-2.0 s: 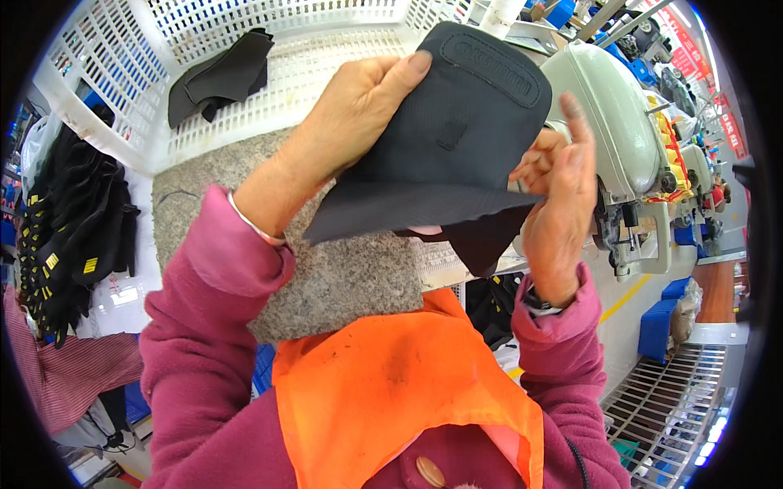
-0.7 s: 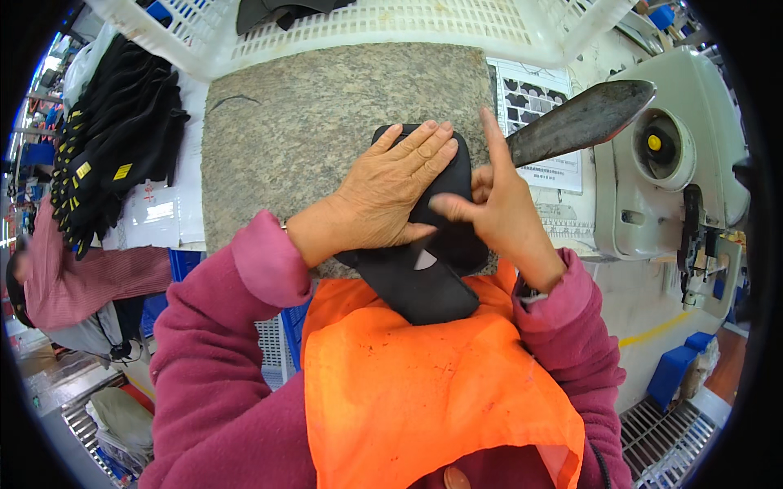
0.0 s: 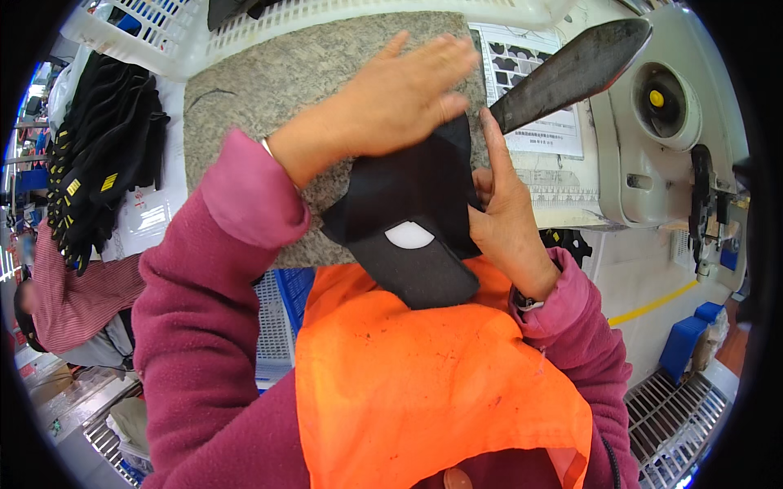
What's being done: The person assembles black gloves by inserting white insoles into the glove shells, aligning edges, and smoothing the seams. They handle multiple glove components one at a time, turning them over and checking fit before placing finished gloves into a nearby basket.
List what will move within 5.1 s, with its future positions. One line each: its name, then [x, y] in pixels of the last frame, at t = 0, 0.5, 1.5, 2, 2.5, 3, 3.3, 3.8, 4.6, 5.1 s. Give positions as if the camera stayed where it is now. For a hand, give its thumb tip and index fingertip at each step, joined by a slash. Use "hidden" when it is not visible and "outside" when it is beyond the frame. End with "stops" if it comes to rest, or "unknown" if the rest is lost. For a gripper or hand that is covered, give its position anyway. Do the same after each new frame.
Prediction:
black shoe upper with embossed toe patch: [410, 202] [481, 203] hidden hidden hidden hidden hidden hidden hidden hidden
black shoe upper with grey fur lining: [242, 9] [242, 9] [242, 9] outside hidden [197, 29] [264, 107] [322, 111] [256, 169] [283, 174]
left hand: [458, 106]/[475, 55] [438, 410]/[517, 338] [235, 21]/[230, 11] outside unknown
right hand: [452, 199]/[485, 116] [501, 250]/[557, 170] [527, 279]/[540, 255] [524, 265]/[529, 242] [532, 194]/[555, 162] [575, 234]/[604, 192] [536, 228]/[532, 180] [484, 230]/[476, 173] [616, 234]/[634, 196] [586, 237]/[603, 191]

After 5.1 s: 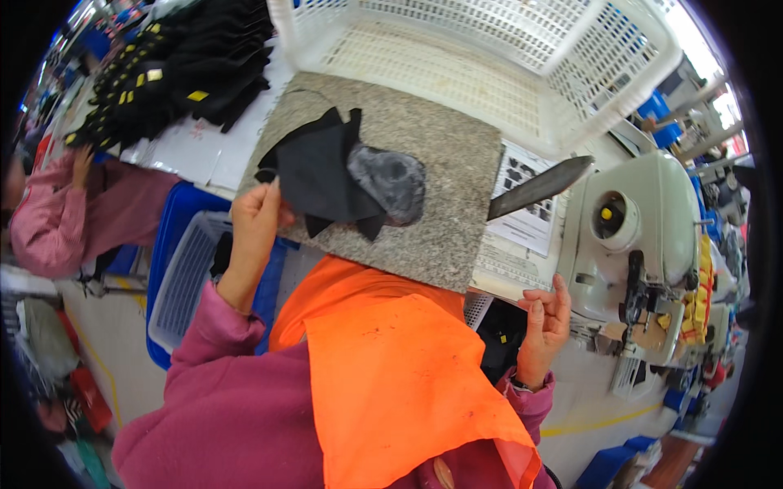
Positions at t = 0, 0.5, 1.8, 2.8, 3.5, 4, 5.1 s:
black shoe upper with grey fur lining: [343, 177] [342, 170] [230, 252] outside outside outside outside
left hand: [280, 185]/[291, 197] [209, 214]/[212, 211] [207, 301]/[208, 292] outside outside outside outside
right hand: [534, 301]/[554, 273] [487, 265]/[498, 231] [480, 224]/[480, 205] [248, 219]/[241, 201] [151, 352]/[136, 346] [163, 370]/[153, 366] [116, 393]/[111, 387]

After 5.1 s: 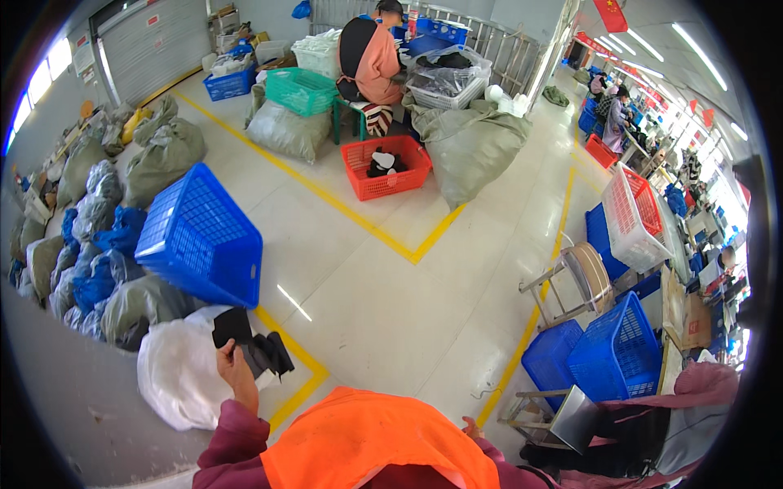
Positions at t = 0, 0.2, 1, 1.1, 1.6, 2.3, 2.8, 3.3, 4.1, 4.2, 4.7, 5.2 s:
black shoe upper with grey fur lining: [253, 345] [278, 253] [404, 67] [425, 40] [431, 65] hidden hidden hidden hidden hidden hidden hidden
left hand: [236, 346]/[233, 342] [262, 252]/[259, 246] [400, 48]/[397, 47] [413, 23]/[409, 23] [441, 77]/[440, 76] [466, 142]/[468, 141] [450, 209]/[450, 211] [454, 369]/[452, 368] outside outside outside outside
right hand: [456, 431]/[462, 418] [451, 408]/[456, 394] [471, 293]/[478, 287] [463, 300]/[470, 297] [465, 261]/[473, 261] [405, 206]/[411, 213] [338, 275]/[338, 288] [307, 388]/[303, 398] outside outside outside outside

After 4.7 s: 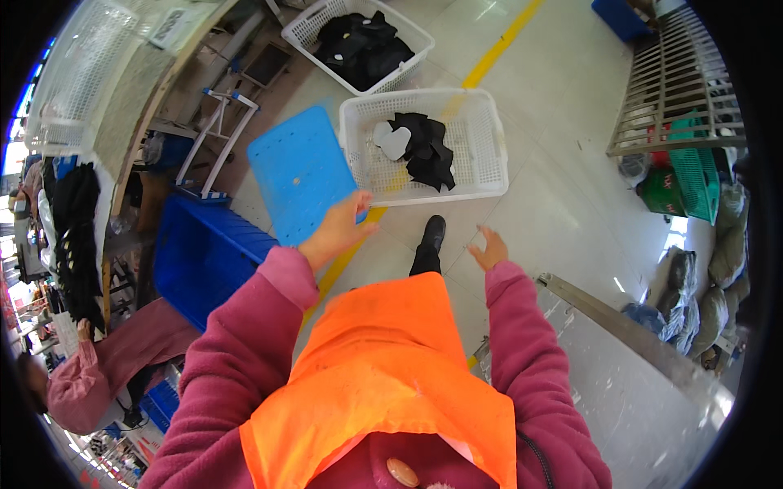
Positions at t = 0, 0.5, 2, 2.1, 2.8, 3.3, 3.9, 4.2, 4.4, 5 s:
black shoe upper with white insole: [431, 169] [431, 169] [414, 135] [409, 137] [394, 172] [395, 184] [406, 182] [411, 177] [409, 175] [375, 175]
black shoe upper with white insole: [426, 138] [426, 138] [463, 111] [459, 118] [412, 181] [409, 190] [416, 200] [419, 196] [416, 194] [427, 165]
black shoe upper with white insole: [399, 134] [399, 134] [399, 134] [399, 134] [399, 134] [435, 144] [435, 154] [433, 156] [434, 163] [411, 137]
left hand: [375, 228]/[369, 198] [393, 143]/[407, 115] [432, 140]/[431, 135] [431, 139]/[435, 139] [397, 211]/[398, 217] [402, 230]/[404, 235] [408, 234]/[409, 243] [410, 233]/[412, 240] [411, 234]/[414, 240] [407, 217]/[408, 211]
right hand: [470, 244]/[479, 222] [454, 176]/[458, 149] [470, 141]/[472, 126] [453, 154]/[452, 134] [466, 160]/[452, 142] [448, 143]/[441, 143] [453, 167]/[453, 169] [449, 155]/[443, 155] [448, 160]/[442, 160] [465, 165]/[463, 160]

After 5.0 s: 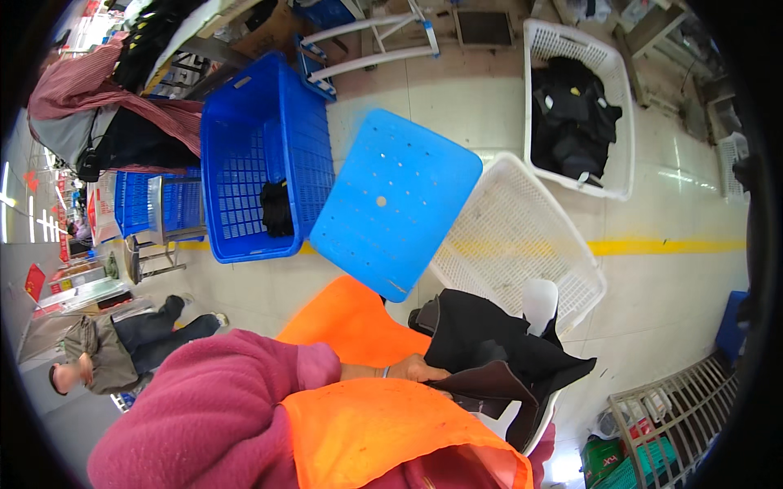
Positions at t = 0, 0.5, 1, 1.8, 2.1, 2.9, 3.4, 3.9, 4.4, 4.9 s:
black shoe upper with white insole: [471, 324] [298, 156] outside outside stops
black shoe upper with white insole: [514, 385] [439, 298] outside outside stops
black shoe upper with white insole: [541, 312] [550, 363] hidden outside outside outside outside outside outside outside
blue folding stool: [394, 203] [394, 203] [394, 203] [394, 203] [394, 203] [394, 203] [430, 242] [449, 149] hidden hidden
left hand: [441, 397]/[450, 385] [305, 288]/[324, 267] outside outside outside outside outside outside outside outside
right hand: [538, 361]/[542, 356] [537, 394]/[548, 392] unknown

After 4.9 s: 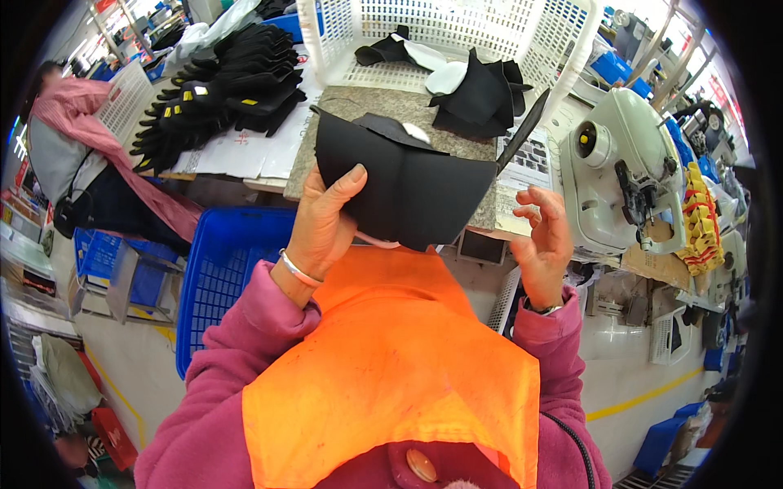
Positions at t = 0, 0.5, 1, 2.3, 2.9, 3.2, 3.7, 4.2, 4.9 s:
black shoe upper with white insole: [404, 181] [426, 208] [412, 198] [441, 201] [430, 202] [421, 184] [405, 144] [364, 127] [369, 151]
left hand: [358, 167]/[362, 144] [302, 186]/[349, 180] [335, 189]/[341, 145] [413, 212]/[387, 152] [330, 266]/[380, 238] [293, 163]/[411, 163] [308, 146]/[402, 132] [283, 169]/[378, 137] [289, 144]/[381, 126]
right hand: [506, 234]/[529, 191] [472, 201]/[481, 169] [501, 138]/[504, 109] [431, 145]/[426, 129] [457, 139]/[452, 119] [437, 131]/[447, 105] [437, 144]/[444, 120] [375, 209]/[368, 184] [395, 194]/[404, 161]

